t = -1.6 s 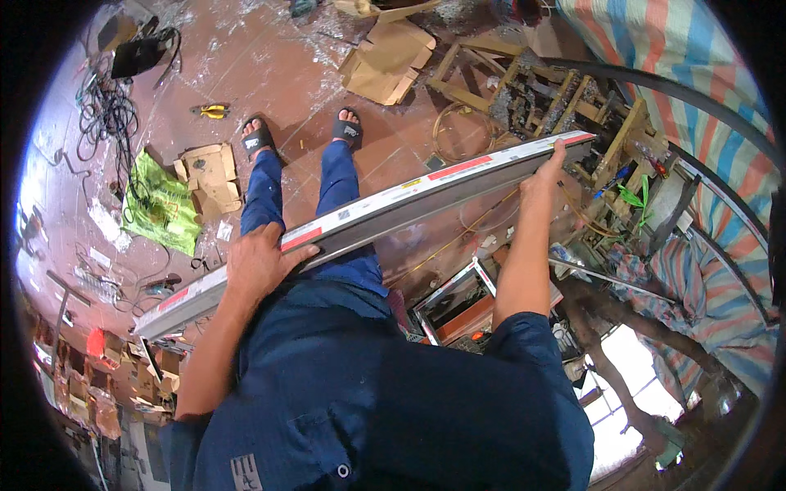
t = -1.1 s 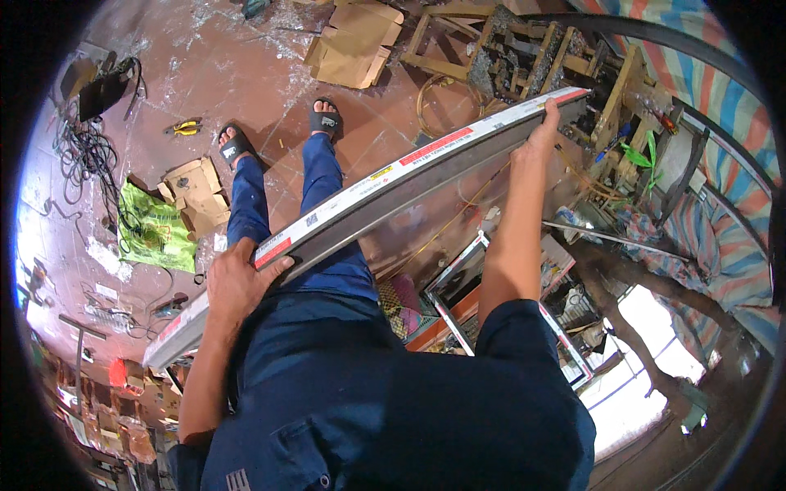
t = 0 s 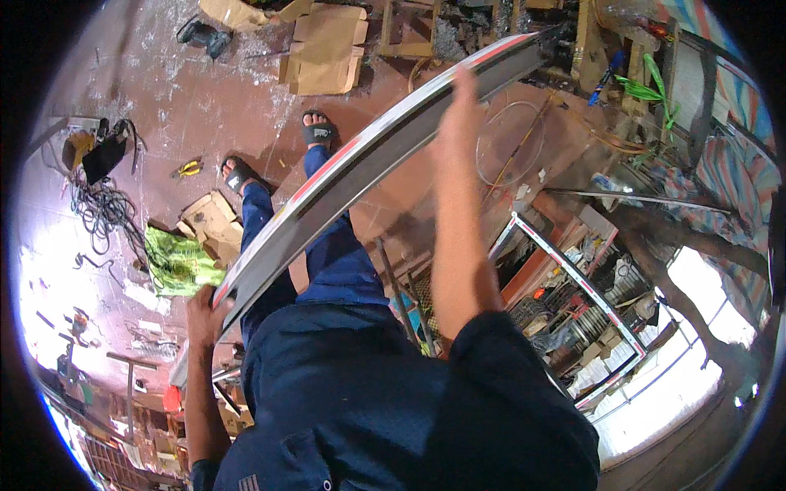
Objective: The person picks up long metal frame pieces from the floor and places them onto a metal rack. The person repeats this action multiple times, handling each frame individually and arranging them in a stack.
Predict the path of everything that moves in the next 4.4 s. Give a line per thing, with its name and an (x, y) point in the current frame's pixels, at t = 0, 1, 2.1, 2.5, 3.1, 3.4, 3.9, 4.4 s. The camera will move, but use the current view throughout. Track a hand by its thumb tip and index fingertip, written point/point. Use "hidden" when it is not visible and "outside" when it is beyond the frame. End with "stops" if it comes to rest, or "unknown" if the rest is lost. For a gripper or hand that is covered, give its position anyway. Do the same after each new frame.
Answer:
long grey metal profile with red-and-white tape: (322, 200) (220, 229) (60, 285) (36, 253) hidden hidden hidden hidden
left hand: (235, 300)/(213, 301) (222, 339)/(231, 342) (154, 327)/(158, 316) (111, 291)/(129, 297) unknown
right hand: (459, 69)/(451, 73) (209, 74)/(209, 56) unknown

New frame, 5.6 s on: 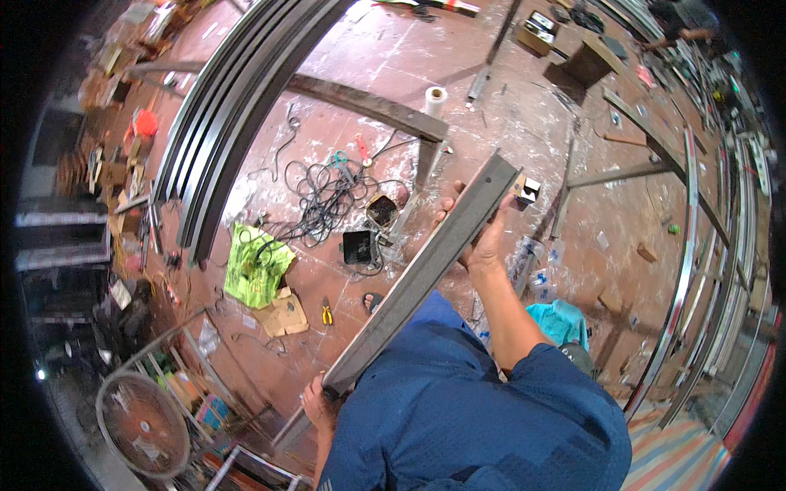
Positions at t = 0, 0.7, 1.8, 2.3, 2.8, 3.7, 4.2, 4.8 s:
long grey metal profile with red-and-white tape: (395, 307) (329, 307) (377, 291) (526, 273) (573, 254) (622, 282) (637, 282) (649, 290)
long grey metal profile marked N-5: (688, 264) (688, 264) (688, 264) (688, 264) (688, 264) (688, 264) (644, 284) (662, 287)
left hand: (348, 390)/(322, 377) (339, 348)/(308, 323) (363, 339)/(365, 313) (497, 288)/(533, 253) (596, 248)/(631, 239) (652, 269)/(671, 276) (659, 272)/(680, 289) (671, 288)/(692, 295)
right hand: (519, 197)/(460, 188) (539, 172)/(507, 171) (580, 330)/(559, 307) (630, 357)/(628, 329) (619, 389)/(624, 362) (665, 334)/(665, 339) (666, 315)/(673, 329) (667, 327)/(673, 340)

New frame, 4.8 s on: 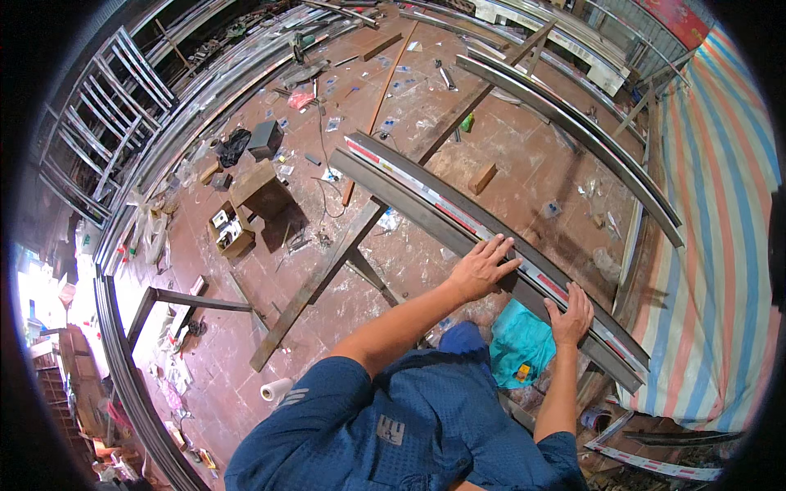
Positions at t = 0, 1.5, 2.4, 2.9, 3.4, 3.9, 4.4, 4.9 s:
long grey metal profile marked N-5: (506, 245) (500, 238) (558, 280) (557, 278) (559, 277) (559, 274) (582, 273) (552, 276)
left hand: (496, 292)/(521, 258) (504, 268)/(503, 254) (492, 255)/(489, 243) (502, 255)/(489, 241) (503, 235)/(485, 225) (512, 251)/(500, 231) (504, 250)/(500, 217) (397, 245)/(391, 219)
right hand: (546, 302)/(571, 284) (554, 299)/(565, 298) (541, 289)/(553, 290) (540, 289)/(554, 287) (539, 288)/(560, 275) (537, 289)/(559, 275) (587, 287)/(588, 285) (618, 285)/(608, 288)

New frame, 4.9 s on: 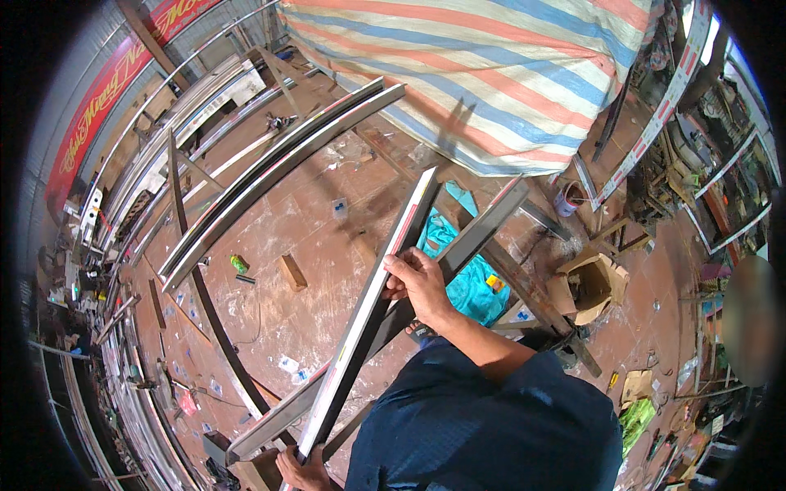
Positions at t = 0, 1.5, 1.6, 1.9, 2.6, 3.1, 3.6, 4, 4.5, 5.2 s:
long grey metal profile marked N-5: (354, 346) (356, 388) (358, 389) (352, 387) (353, 395) (354, 397) (367, 404) (373, 417) (385, 425) (382, 396)
left hand: (310, 441)/(287, 440) outside outside (331, 487)/(328, 490) (325, 488)/(327, 489) (331, 489)/(331, 490) outside outside (349, 490)/outside (363, 405)/(350, 407)
right hand: (389, 258)/(393, 265) (403, 240)/(403, 244) (401, 250)/(407, 242) (391, 250)/(382, 245) (388, 242)/(380, 252) (406, 235)/(382, 248) (403, 249)/(381, 263) (387, 274)/(381, 278) (458, 285)/(449, 283) (475, 305)/(471, 299)

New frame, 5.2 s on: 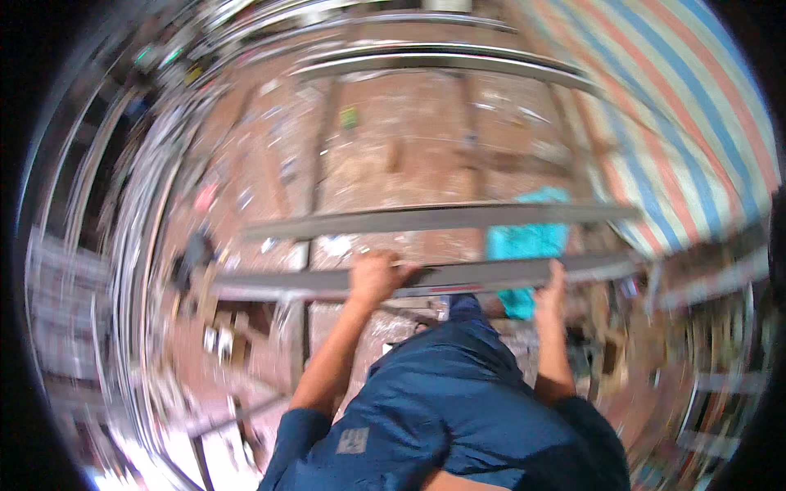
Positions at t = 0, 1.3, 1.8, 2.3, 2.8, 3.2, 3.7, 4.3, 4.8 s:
long grey metal profile marked N-5: (430, 277) (377, 271) (380, 276) (339, 279) (339, 279) (339, 279) (339, 279) (443, 264) (461, 281)
left hand: (410, 271)/(392, 268) (415, 243)/(403, 247) (419, 384)/(407, 388) (422, 433)/(423, 436) outside outside outside (352, 468)/(355, 467) (373, 459)/(372, 457)
right hand: (553, 263)/(545, 262) (558, 231)/(541, 252) (556, 236)/(539, 267) (502, 257)/(487, 280) (417, 329)/(426, 342) (359, 380)/(370, 381) (390, 385)/(389, 379) (467, 282)/(466, 242) (476, 282)/(469, 267)

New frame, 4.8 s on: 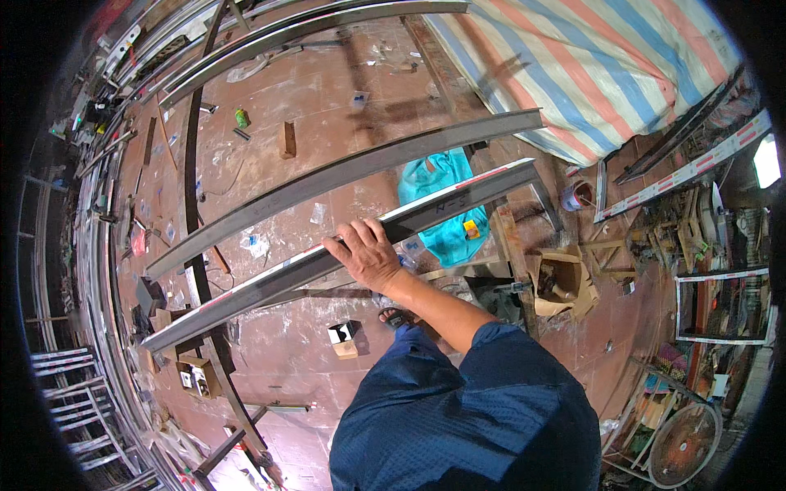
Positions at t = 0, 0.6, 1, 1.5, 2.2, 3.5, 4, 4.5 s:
long grey metal profile with red-and-white tape: (338, 173) (338, 173) (338, 173) (280, 181) outside (674, 374) (655, 333) (648, 324)
long grey metal profile marked N-5: (338, 252) (329, 259) (298, 262) (360, 227) stops
left hand: (335, 448)/(336, 446) (330, 437)/(329, 433) (353, 446)/(353, 444) (380, 440)/(381, 440) (344, 424)/(344, 421) (337, 410)/(335, 408) (462, 405)/(451, 398) (581, 389)/(593, 375)
right hand: (343, 251)/(328, 238) (347, 268)/(331, 244) (371, 239)/(361, 214) (346, 181)/(321, 148) (458, 96)/(516, 14) (687, 386)/(690, 375) (671, 333)/(663, 328) (649, 340)/(645, 326)

